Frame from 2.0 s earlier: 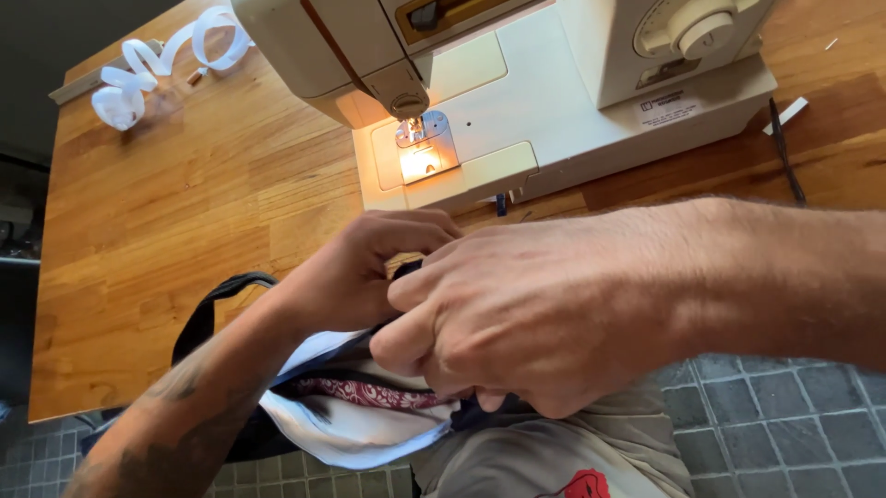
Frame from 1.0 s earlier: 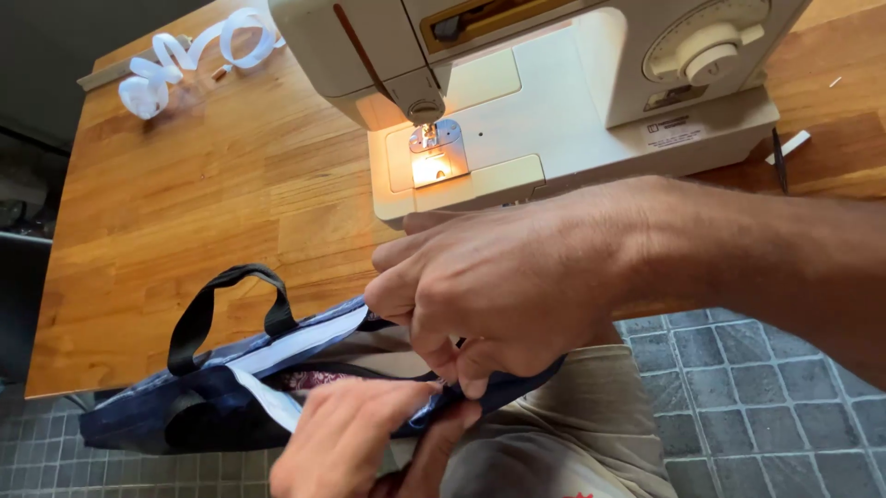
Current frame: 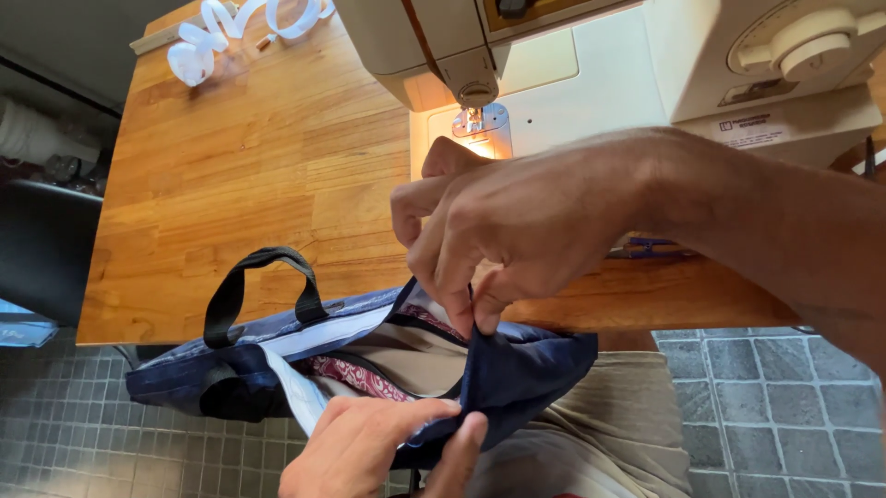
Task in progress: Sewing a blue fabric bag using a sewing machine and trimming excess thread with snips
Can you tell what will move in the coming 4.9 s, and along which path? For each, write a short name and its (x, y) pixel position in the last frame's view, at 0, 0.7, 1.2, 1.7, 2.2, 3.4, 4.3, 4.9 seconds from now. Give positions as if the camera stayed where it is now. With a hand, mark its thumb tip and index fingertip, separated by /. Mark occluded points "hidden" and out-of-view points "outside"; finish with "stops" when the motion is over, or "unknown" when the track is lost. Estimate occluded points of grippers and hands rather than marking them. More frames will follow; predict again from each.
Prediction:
blue fabric bag with black handles: (360, 367) (368, 359) (362, 345) (334, 347) (360, 362) (371, 394) (343, 376) (334, 373)
left hand: (475, 398)/(457, 403) (442, 426)/(429, 380) (458, 398)/(449, 403) (489, 411)/(478, 386) (420, 329)/(472, 260) (442, 323)/(442, 330) (440, 309)/(445, 300) (392, 369)/(410, 332)
right hand: (477, 346)/(476, 339) (467, 308)/(485, 314) (453, 306)/(472, 335) (474, 287)/(486, 268) (507, 400)/(574, 465) (529, 411)/(558, 450) (495, 400)/(516, 436) (446, 414)/(422, 389)

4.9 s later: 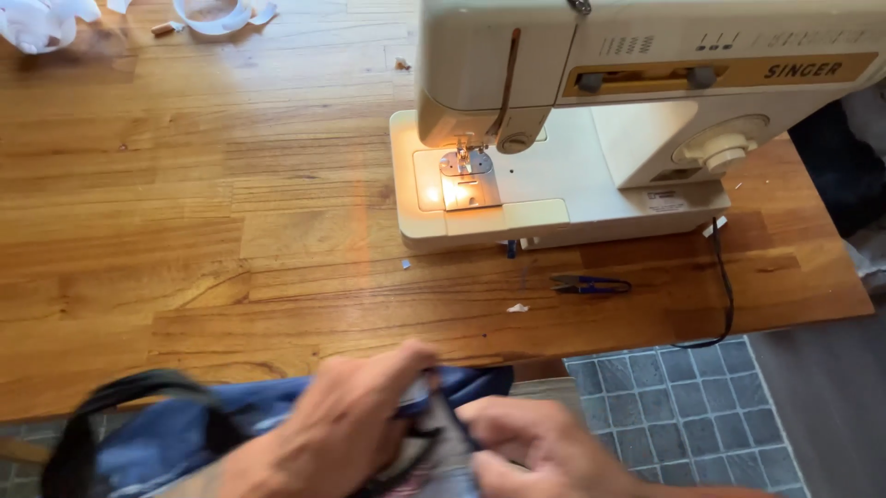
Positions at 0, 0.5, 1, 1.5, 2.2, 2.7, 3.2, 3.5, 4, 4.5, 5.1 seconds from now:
blue fabric bag with black handles: (277, 436) (92, 350) (176, 189) (185, 188) (215, 189) stops
left hand: (389, 419)/(422, 376) (63, 286)/(68, 202) (441, 197)/(418, 193) (385, 254)/(378, 243) (418, 144)/(413, 134) (438, 178)/(446, 161) (439, 162)/(440, 156) (445, 157)/(437, 156) (452, 161)/(437, 155) (451, 157)/(430, 165) (413, 176)/(406, 180)
right hand: (466, 460)/(433, 437) (202, 351)/(193, 341) (446, 266)/(457, 286) (496, 221)/(486, 236) (681, 176)/(692, 194) unknown

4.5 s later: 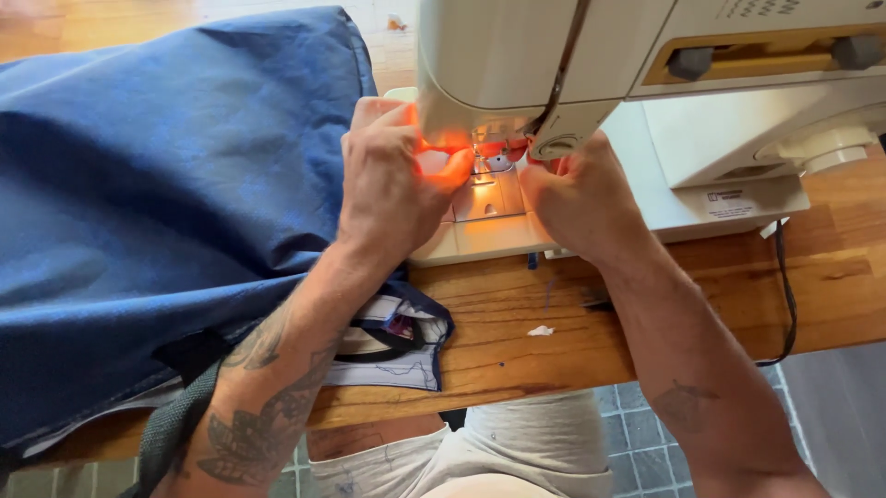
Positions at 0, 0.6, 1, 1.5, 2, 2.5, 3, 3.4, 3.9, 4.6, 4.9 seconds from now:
blue fabric bag with black handles: (173, 214) (173, 214) (173, 214) (173, 214) (173, 214) (173, 214) (173, 214) (173, 214) (173, 214) (122, 247) (108, 252)
left hand: (466, 156)/(440, 168) (419, 188)/(411, 194) (464, 160)/(425, 162) (432, 157)/(423, 157) (372, 147)/(385, 142) (448, 207)/(465, 189) (446, 200)/(458, 156) (420, 188)/(412, 154) (420, 140)/(417, 40) (403, 362)/(429, 299) (403, 322)/(425, 307)
right hand: (540, 179)/(550, 203) (484, 215)/(456, 173) (484, 216)/(464, 206) (482, 214)/(462, 206) (467, 225)/(447, 194) (458, 226)/(472, 228) (475, 227)/(458, 218) (478, 225)/(466, 228) (490, 231)/(476, 241) (468, 336)/(450, 313) (444, 337)/(441, 325)

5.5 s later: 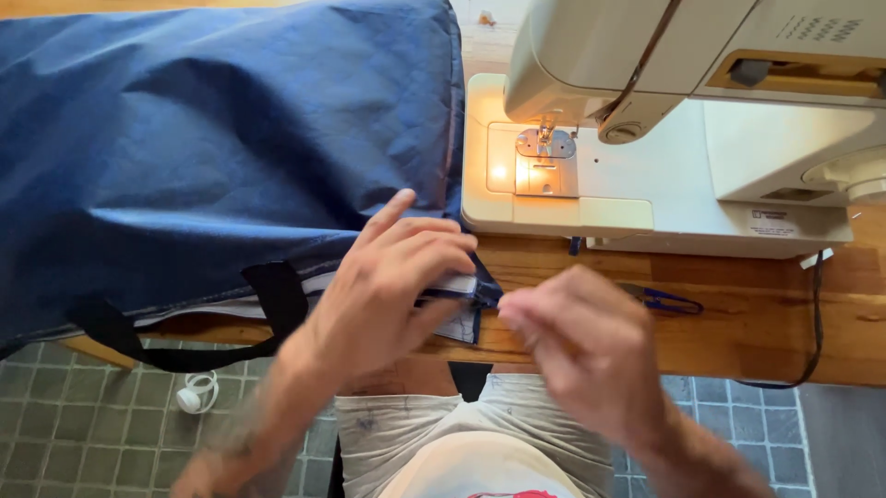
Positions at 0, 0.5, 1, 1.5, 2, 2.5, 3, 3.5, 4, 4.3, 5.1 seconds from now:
blue thread snips: (662, 300) (662, 300) (666, 305) (495, 363) (636, 291) (672, 302) stops
left hand: (470, 302)/(468, 272) (467, 359)/(457, 365) (464, 388)/(465, 388) (455, 396)/(466, 381) (492, 443)/(507, 428) (450, 283)/(464, 279) (443, 268)/(470, 233) (445, 257)/(466, 238) (477, 247)/(468, 235) (477, 255)/(469, 253) (470, 234)/(476, 237)
right hand: (503, 311)/(503, 308) (562, 377)/(555, 381) (658, 315)/(662, 301) (487, 373)/(488, 341) (615, 300)/(634, 276) (538, 335)/(535, 314) (464, 334)/(466, 342) (478, 297)/(479, 293) (475, 280)/(481, 270) (474, 278)/(482, 277) (469, 291)/(474, 284)

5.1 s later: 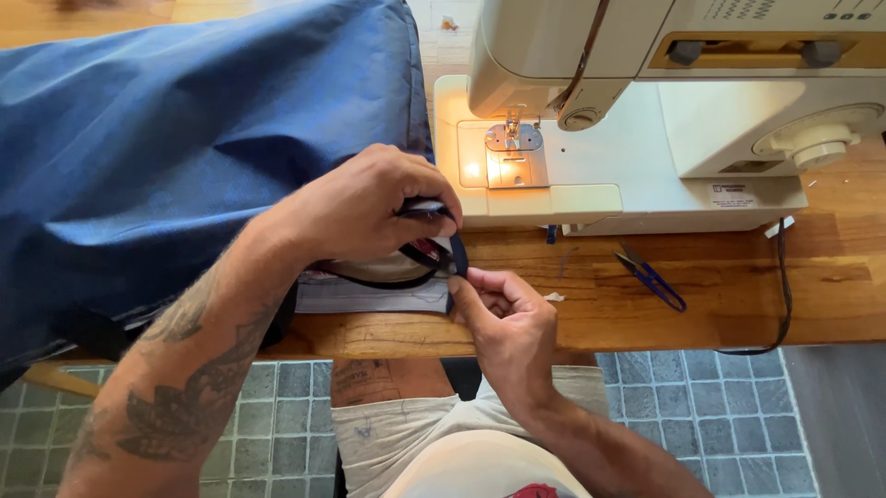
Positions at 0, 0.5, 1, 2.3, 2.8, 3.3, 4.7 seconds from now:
blue fabric bag with black handles: (194, 180) (188, 177) (174, 173) (224, 190) (241, 160) (242, 157) (266, 121)
left hand: (450, 228)/(456, 230) (453, 221)/(454, 213) (446, 167)/(440, 161) (486, 155)/(448, 93) (487, 104)/(471, 93) (488, 131)/(464, 103) (388, 126)/(342, 114)
right hand: (454, 285)/(460, 278) (466, 264)/(472, 255) (459, 240)/(466, 239) (513, 203)/(517, 211) (495, 210)/(493, 194) (494, 206)/(499, 170) (509, 188)/(493, 142)

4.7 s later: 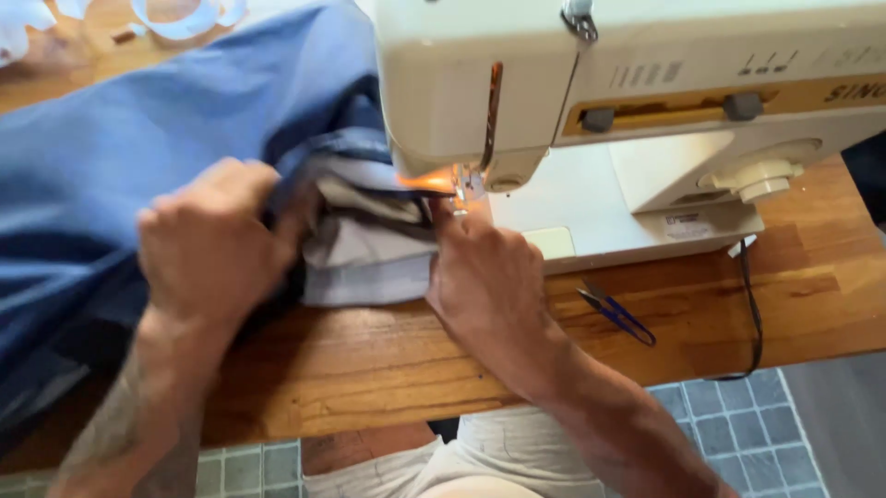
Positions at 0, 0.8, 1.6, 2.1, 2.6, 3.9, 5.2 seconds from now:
blue fabric bag with black handles: (187, 194) (184, 223) (182, 221) (177, 221) (191, 221) (197, 198) (197, 188)
left hand: (318, 190)/(266, 183) (455, 214)/(385, 99) (430, 138)/(409, 81) (426, 168)/(426, 155) (430, 160)/(423, 157) (441, 169)/(431, 151) (441, 250)/(446, 97)
right hand: (455, 242)/(435, 194) (452, 250)/(450, 235) (453, 251)/(451, 199) (462, 258)/(454, 221) (463, 256)/(453, 220) (458, 265)/(450, 228) (446, 269)/(470, 239)

